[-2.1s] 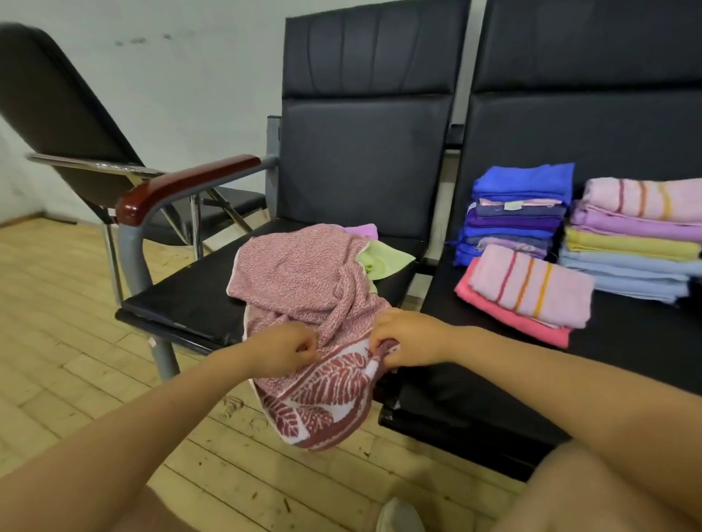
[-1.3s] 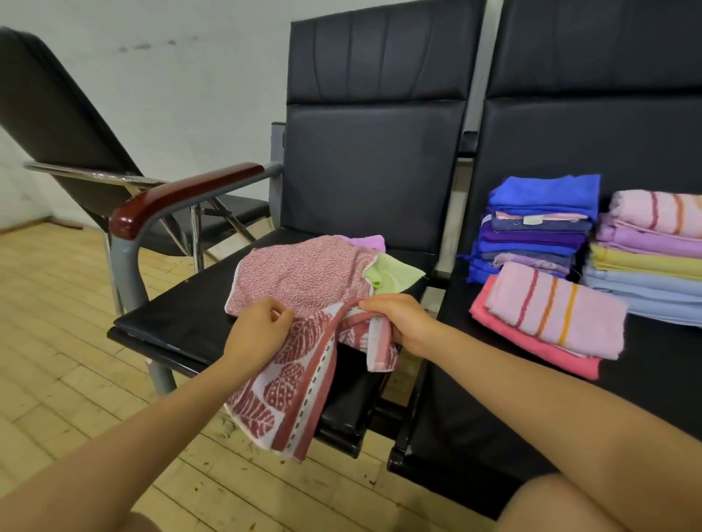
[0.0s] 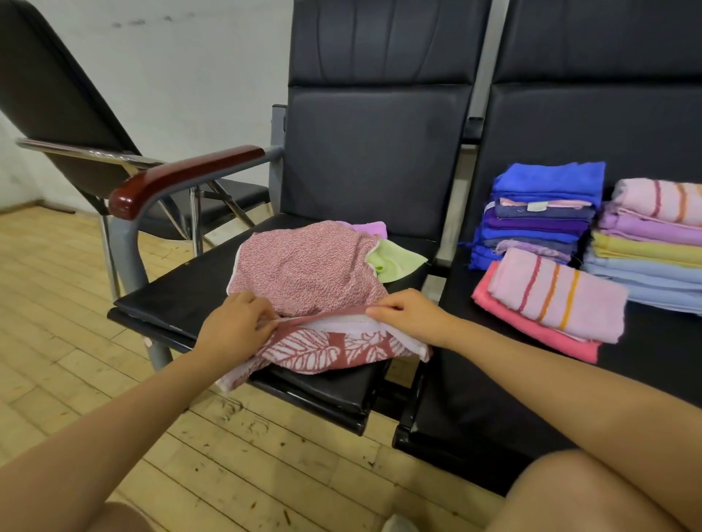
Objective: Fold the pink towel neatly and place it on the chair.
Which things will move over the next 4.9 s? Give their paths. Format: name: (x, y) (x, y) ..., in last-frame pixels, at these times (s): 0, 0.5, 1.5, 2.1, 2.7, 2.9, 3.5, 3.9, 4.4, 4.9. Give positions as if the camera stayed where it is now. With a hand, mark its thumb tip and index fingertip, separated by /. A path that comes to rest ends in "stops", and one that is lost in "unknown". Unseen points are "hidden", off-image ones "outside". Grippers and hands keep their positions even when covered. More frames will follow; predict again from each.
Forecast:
dusty pink towel with leaf-pattern border: (313, 294) (314, 296) (313, 299) (326, 340) (331, 341) (324, 330) (307, 321) (308, 287) (306, 191) (308, 325)
left hand: (275, 320)/(273, 321) (307, 322)/(296, 324) (287, 315)/(272, 324) (270, 334)/(256, 348) (285, 276)/(281, 285) (274, 267)/(274, 272) (281, 265)/(283, 265) (244, 203)/(248, 218) (153, 64)/(145, 76) (229, 227)/(237, 224)
right hand: (365, 311)/(388, 329) (381, 325)/(391, 330) (349, 299)/(349, 301) (395, 319)/(391, 325) (396, 248)/(404, 261) (384, 245)/(390, 255) (374, 267)/(383, 269) (371, 203)/(369, 199) (396, 50)/(390, 48) (384, 217)/(375, 213)

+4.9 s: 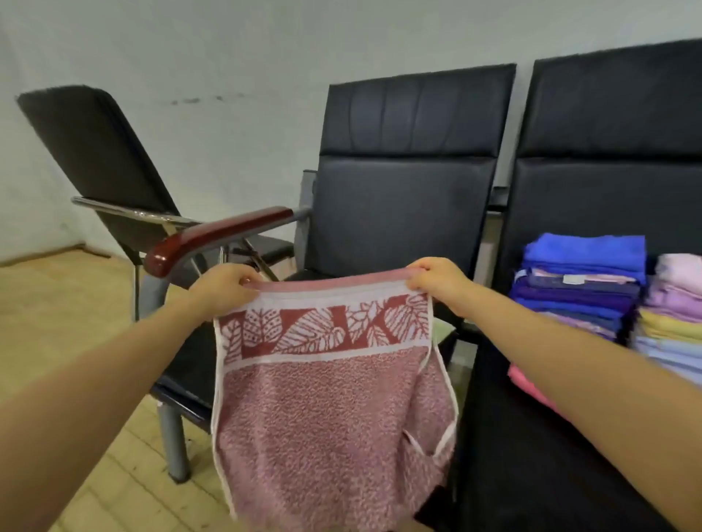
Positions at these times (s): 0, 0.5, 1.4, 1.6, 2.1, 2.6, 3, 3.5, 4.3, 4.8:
dusty pink towel with leaf-pattern border: (329, 400) (319, 402) (323, 382) (336, 386) (341, 389) (330, 387) (334, 378) (342, 367) (349, 417) (336, 374)
left hand: (255, 290)/(263, 288) (277, 319)/(274, 290) (343, 431)/(341, 403) (349, 429)/(344, 403) (345, 457)/(344, 443) (350, 472)/(339, 451) (339, 420)/(339, 421) (270, 389)/(275, 387) (253, 390)/(261, 390) (243, 332)/(251, 332)
right hand: (413, 286)/(403, 281) (391, 308)/(394, 289) (389, 429)/(401, 426) (422, 383)/(417, 390) (445, 425)/(450, 418) (389, 460)/(380, 443) (373, 434)/(381, 425) (429, 357)/(436, 367) (439, 435)/(428, 419) (424, 318)/(421, 334)

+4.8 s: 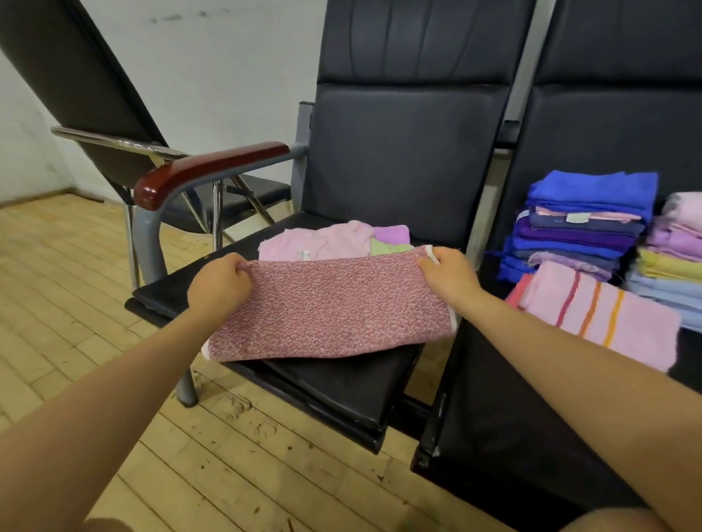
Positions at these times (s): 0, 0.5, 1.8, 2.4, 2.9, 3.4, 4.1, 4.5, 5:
dusty pink towel with leaf-pattern border: (332, 307) (335, 315) (320, 333) (332, 330) (340, 328) (295, 337) (299, 320) (320, 333) (337, 285)
left hand: (239, 265)/(247, 266) (253, 278)/(251, 277) (282, 310)/(289, 309) (329, 320)/(328, 324) (324, 314)/(335, 306) (287, 298)/(300, 312) (278, 290)/(290, 294) (282, 304)/(284, 327) (316, 249)/(306, 254)
right hand: (421, 254)/(418, 270) (409, 271)/(416, 277) (325, 323)/(342, 347) (368, 316)/(379, 327) (373, 298)/(368, 301) (319, 325)/(303, 314) (292, 325)/(289, 323) (317, 332)/(333, 316) (356, 288)/(357, 279)

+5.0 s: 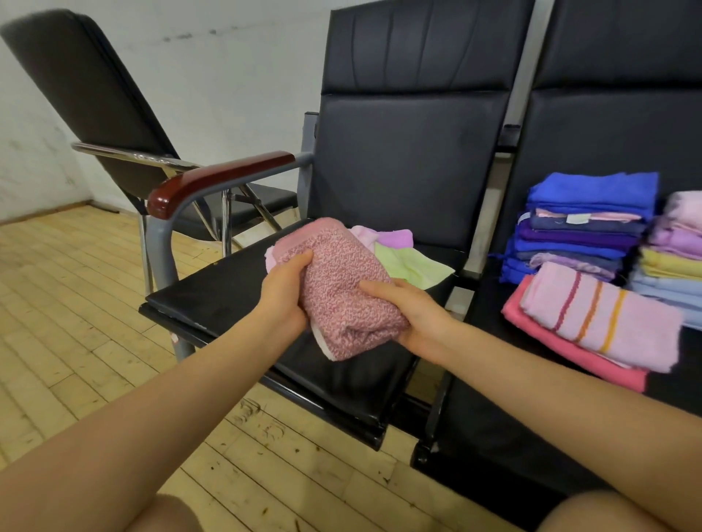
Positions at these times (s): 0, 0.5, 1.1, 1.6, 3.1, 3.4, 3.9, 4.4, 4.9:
dusty pink towel with leaf-pattern border: (340, 287) (444, 261) (577, 309) (564, 301) (610, 305) stops
plain light pink towel: (362, 236) (362, 236) (362, 236) (362, 236) (315, 246) (337, 278) (351, 302) (345, 296) (329, 333)
left hand: (317, 253)/(309, 258) (422, 240)/(383, 216) (552, 286)/(537, 266) (519, 264)/(508, 257) (250, 249)/(264, 248) (295, 280)/(299, 298) (338, 306)/(335, 289) (266, 266)/(279, 277) (300, 327)/(284, 348)
right hand: (355, 289)/(358, 281) (487, 264)/(491, 263) (633, 294)/(666, 309) (625, 268)/(626, 251) (385, 231)/(381, 236) (400, 247)/(393, 244) (412, 297)/(421, 315) (406, 259)/(405, 264) (365, 311)/(379, 322)

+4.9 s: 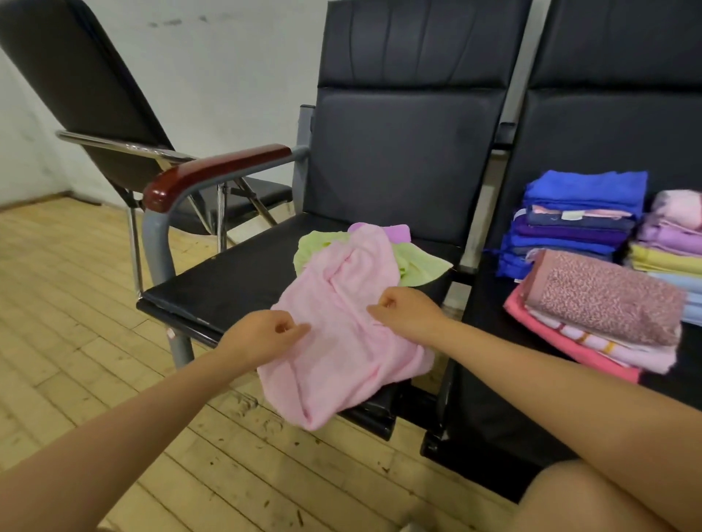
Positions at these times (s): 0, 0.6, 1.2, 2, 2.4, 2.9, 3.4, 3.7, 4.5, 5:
plain light pink towel: (338, 327) (342, 343) (331, 340) (339, 343) (335, 332) (336, 340) (331, 338) (332, 322) (342, 315) (338, 308)
left hand: (306, 322)/(290, 342) (314, 282)/(305, 298) (302, 286)/(292, 306) (306, 272)/(300, 283) (285, 249)/(277, 234) (280, 263)/(263, 244) (311, 283)/(311, 293) (350, 409)/(341, 379) (305, 304)/(308, 309) (336, 346)/(333, 356)
right hand: (371, 305)/(384, 316) (369, 260)/(369, 272) (402, 247)/(406, 255) (387, 252)/(396, 259) (408, 239)/(412, 246) (409, 244)/(421, 233) (369, 270)/(375, 292) (369, 394)/(363, 369) (394, 299)/(390, 302) (390, 332)/(410, 339)

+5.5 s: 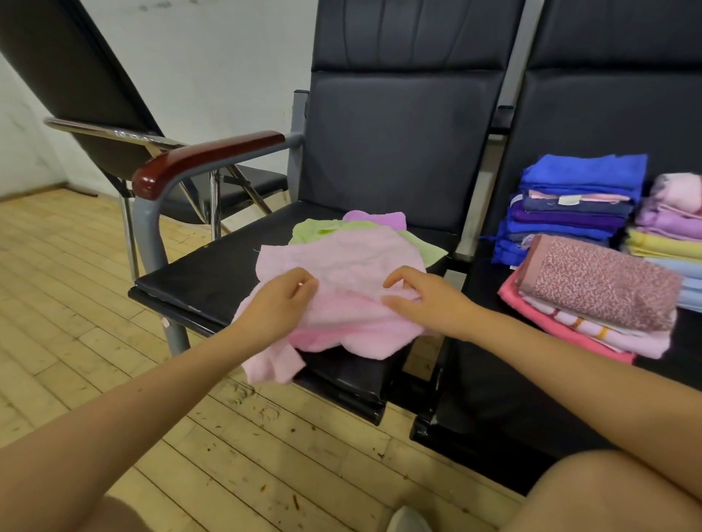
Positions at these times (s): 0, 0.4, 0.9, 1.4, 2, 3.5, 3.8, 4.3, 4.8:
plain light pink towel: (338, 294) (339, 298) (332, 283) (338, 288) (341, 286) (322, 299) (327, 321) (328, 322) (324, 300)
left hand: (315, 276)/(317, 286) (281, 284)/(275, 300) (281, 243)/(282, 250) (283, 240)/(283, 249) (293, 252)/(291, 252) (241, 208)/(241, 219) (257, 238)/(258, 245) (268, 227)/(269, 219) (322, 320)/(323, 327)
right hand: (384, 297)/(382, 289) (401, 279)/(419, 298) (412, 207)/(422, 220) (385, 222)/(392, 229) (407, 232)/(413, 237) (412, 202)/(403, 208) (393, 223)/(382, 220) (399, 229)/(403, 221) (360, 334)/(372, 341)

